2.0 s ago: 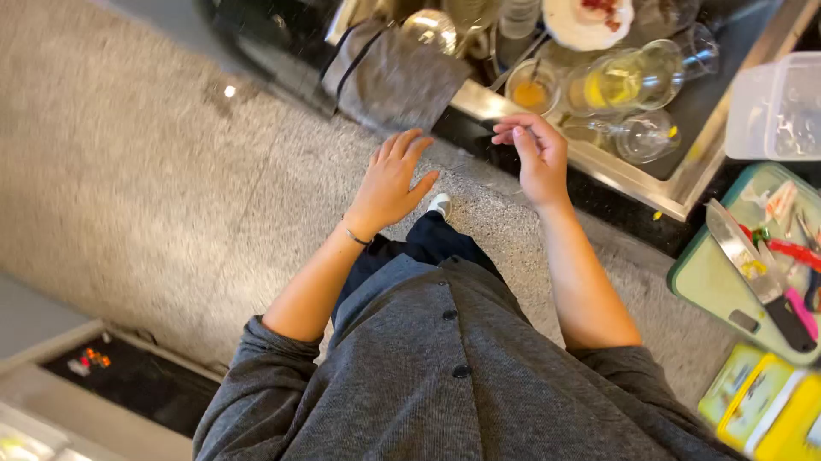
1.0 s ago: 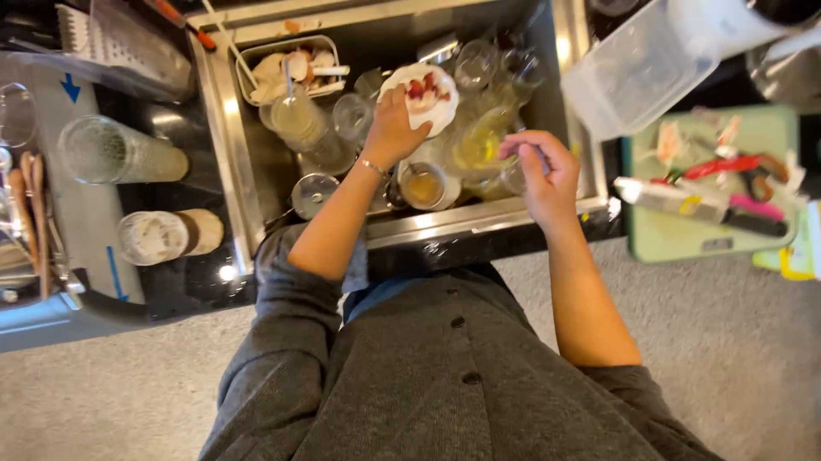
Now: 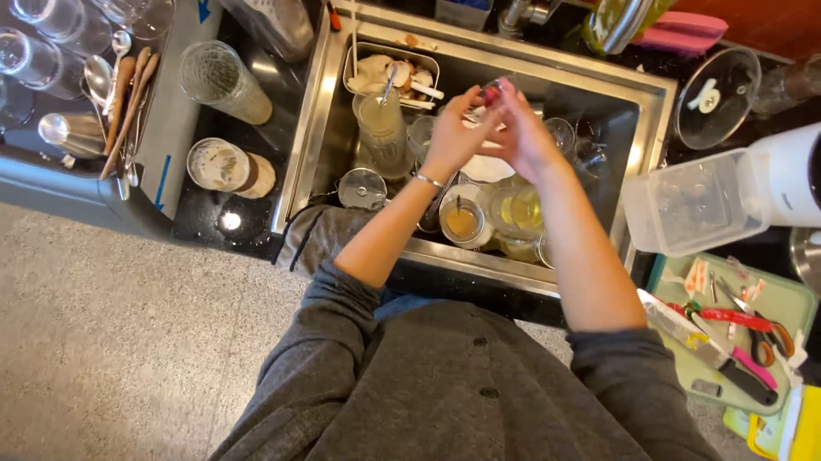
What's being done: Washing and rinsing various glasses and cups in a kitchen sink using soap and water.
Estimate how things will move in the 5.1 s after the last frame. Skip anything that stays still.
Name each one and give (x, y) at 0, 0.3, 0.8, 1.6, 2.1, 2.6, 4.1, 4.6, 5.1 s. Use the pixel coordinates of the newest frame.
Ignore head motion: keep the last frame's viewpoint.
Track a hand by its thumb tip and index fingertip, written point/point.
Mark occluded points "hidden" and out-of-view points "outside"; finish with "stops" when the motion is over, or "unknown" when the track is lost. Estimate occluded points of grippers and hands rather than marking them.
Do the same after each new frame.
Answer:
small clear glass dish: (494, 113) (425, 72) (457, 36) (467, 137) (468, 102) (487, 85) hidden (500, 93) (500, 93)
red food scraps: (489, 95) (398, 71) (398, 22) stops
clear square sponge container: hidden outside outside outside outside outside (488, 72) (543, 142) (525, 131)
blue scrub sponge: hidden outside outside outside outside outside (494, 59) (560, 136) (534, 124)
yellow dish soap bottle: (618, 20) (618, 20) (618, 20) (618, 20) (618, 20) (618, 20) (677, 2) (642, 158) (701, 137)
metal faucet handle: (539, 13) (539, 13) (529, 5) outside outside stops
left hand: (502, 120)/(477, 89) (431, 87)/(383, 61) (394, 94)/(388, 77) (547, 5)/outside (535, 65)/(535, 63) (500, 23)/(496, 24) (476, 126)/(472, 119) (524, 180)/(519, 176) (514, 178)/(510, 171)
right hand: (511, 93)/(499, 80) (422, 55)/(429, 31) (464, 33)/(466, 8) (466, 136)/(466, 130) (519, 72)/(510, 74) (506, 52)/(491, 74) outside (603, 132)/(668, 105) (603, 154)/(616, 133)

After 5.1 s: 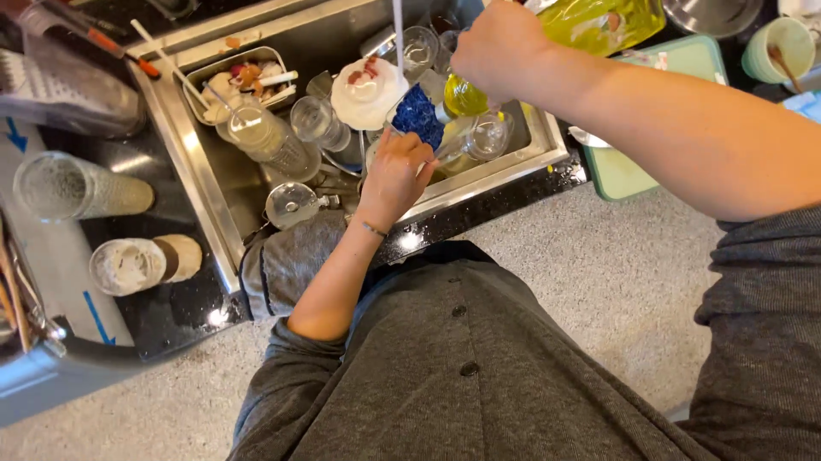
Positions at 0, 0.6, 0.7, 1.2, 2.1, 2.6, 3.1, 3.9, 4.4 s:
clear square sponge container: (418, 120) (395, 126) (397, 128) (385, 123) (428, 126) (644, 235) outside outside outside
blue scrub sponge: (417, 119) (395, 131) (397, 133) (384, 129) (424, 131) (651, 236) outside outside outside
yellow dish soap bottle: (571, 32) (556, 47) (552, 45) (556, 57) (594, 95) (801, 281) outside outside outside
left hand: (435, 166)/(427, 162) (415, 167)/(406, 168) (416, 168)/(406, 170) (407, 159)/(398, 161) (436, 167)/(425, 168) (565, 260)/(557, 253) (671, 369)/(672, 359) (707, 362)/(709, 354) (690, 362)/(690, 352)
right hand: (497, 98)/(497, 73) (477, 89)/(482, 79) (470, 82)/(478, 75) (475, 87)/(480, 80) (497, 116)/(525, 84) (656, 258)/(684, 231) (762, 423)/(803, 399) (804, 418)/outside (758, 416)/(797, 432)

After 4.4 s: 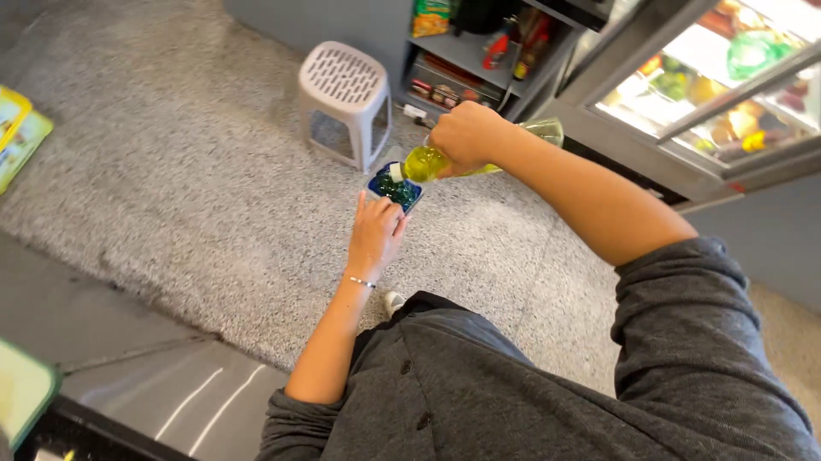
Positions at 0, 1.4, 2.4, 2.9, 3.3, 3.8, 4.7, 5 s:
clear square sponge container: (395, 188) (331, 148) outside hidden outside outside outside outside
blue scrub sponge: (395, 188) (332, 161) outside outside outside outside hidden hidden
yellow dish soap bottle: (494, 149) (426, 160) outside outside outside outside stops
left hand: (410, 219)/(401, 221) (351, 201)/(340, 207) outside outside outside outside outside outside
right hand: (448, 181)/(455, 151) (422, 168)/(423, 147) outside outside outside outside outside outside

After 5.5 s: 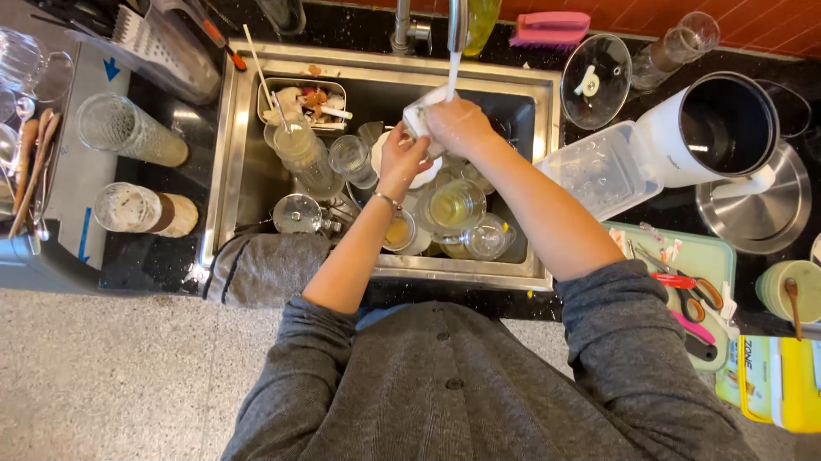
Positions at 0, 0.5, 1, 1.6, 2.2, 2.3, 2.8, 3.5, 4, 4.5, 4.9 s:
small clear glass dish: (421, 140) (421, 140) (421, 140) (421, 140) (421, 140) (421, 140) (455, 140) (500, 139) (506, 138) (452, 125) (403, 134)
clear square sponge container: (428, 117) (432, 114) (407, 109) (360, 46) (373, 14) (394, 23) stops
left hand: (426, 141)/(414, 125) (428, 140)/(414, 121) (400, 129)/(395, 117) (362, 63)/(348, 70) (363, 38)/(369, 52) (378, 41)/(386, 53) (480, 94)/(457, 120) (466, 166)/(450, 130) (495, 133)/(482, 133) (420, 95)/(455, 103) (423, 134)/(405, 118)
right hand: (433, 132)/(435, 124) (440, 138)/(438, 132) (431, 98)/(438, 111) (434, 108)/(433, 124) (440, 107)/(440, 129) (448, 100)/(445, 122) (482, 134)/(483, 145) (479, 136)/(478, 139) (496, 123)/(487, 120) (454, 112)/(446, 103) (456, 103)/(455, 104)

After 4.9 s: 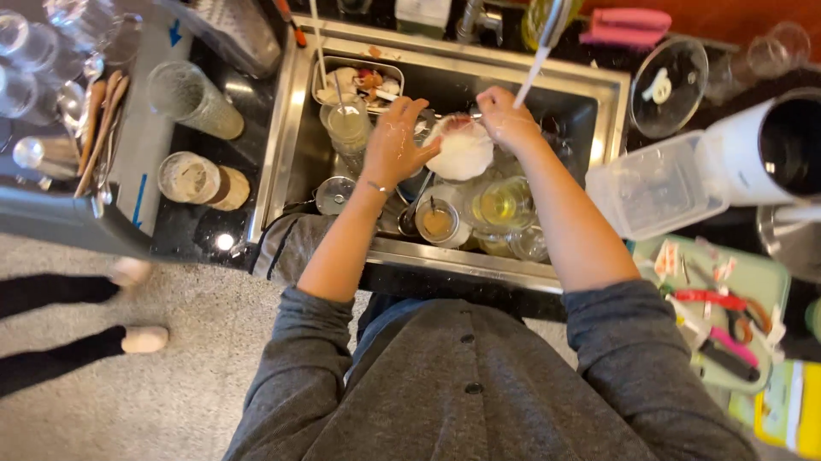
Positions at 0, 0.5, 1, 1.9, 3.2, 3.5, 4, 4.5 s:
small clear glass dish: (417, 133) (395, 144) (377, 134) (416, 128) (464, 127) (460, 124) (463, 145) (501, 143)
blue scrub sponge: hidden hidden hidden (418, 127) (481, 142) (473, 141) (474, 161) (538, 142)
left hand: (440, 129)/(423, 111) (354, 115)/(390, 111) (333, 117)/(376, 108) (395, 114)/(417, 113) (466, 94)/(464, 113) (457, 94)/(464, 112) (464, 107)/(465, 124) (507, 119)/(499, 135)
right hand: (477, 99)/(476, 100) (455, 99)/(456, 118) (411, 37)/(421, 34) (421, 145)/(418, 134) (500, 146)/(484, 123) (473, 156)/(479, 136) (461, 152)/(473, 150) (540, 121)/(520, 127)

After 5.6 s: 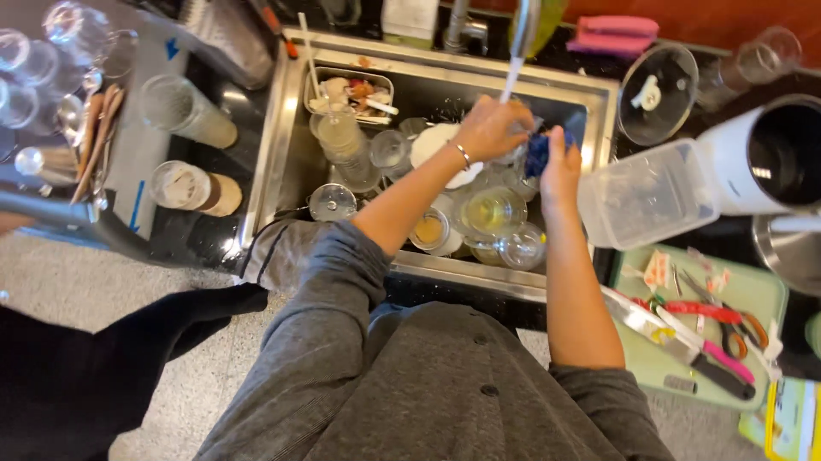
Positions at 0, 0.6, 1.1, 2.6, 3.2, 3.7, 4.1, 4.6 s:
small clear glass dish: (511, 131) (503, 121) (495, 126) (481, 96) (503, 102) (504, 103) (504, 106) (503, 115)
blue scrub sponge: (540, 154) (549, 155) (562, 161) (564, 158) (568, 165) (577, 167) (581, 171) (569, 166)
left hand: (529, 139)/(524, 130) (513, 98)/(506, 100) (479, 94)/(484, 104) (475, 85)/(490, 82) (490, 71)/(513, 83) (496, 66)/(512, 77) (520, 74)/(515, 80) (497, 75)/(508, 95)
right hand: (560, 131)/(546, 139) (575, 135)/(557, 141) (589, 138)/(571, 143) (586, 138)/(567, 144) (595, 145)/(577, 147) (606, 150)/(587, 152) (608, 157)/(589, 159) (594, 146)/(582, 147)

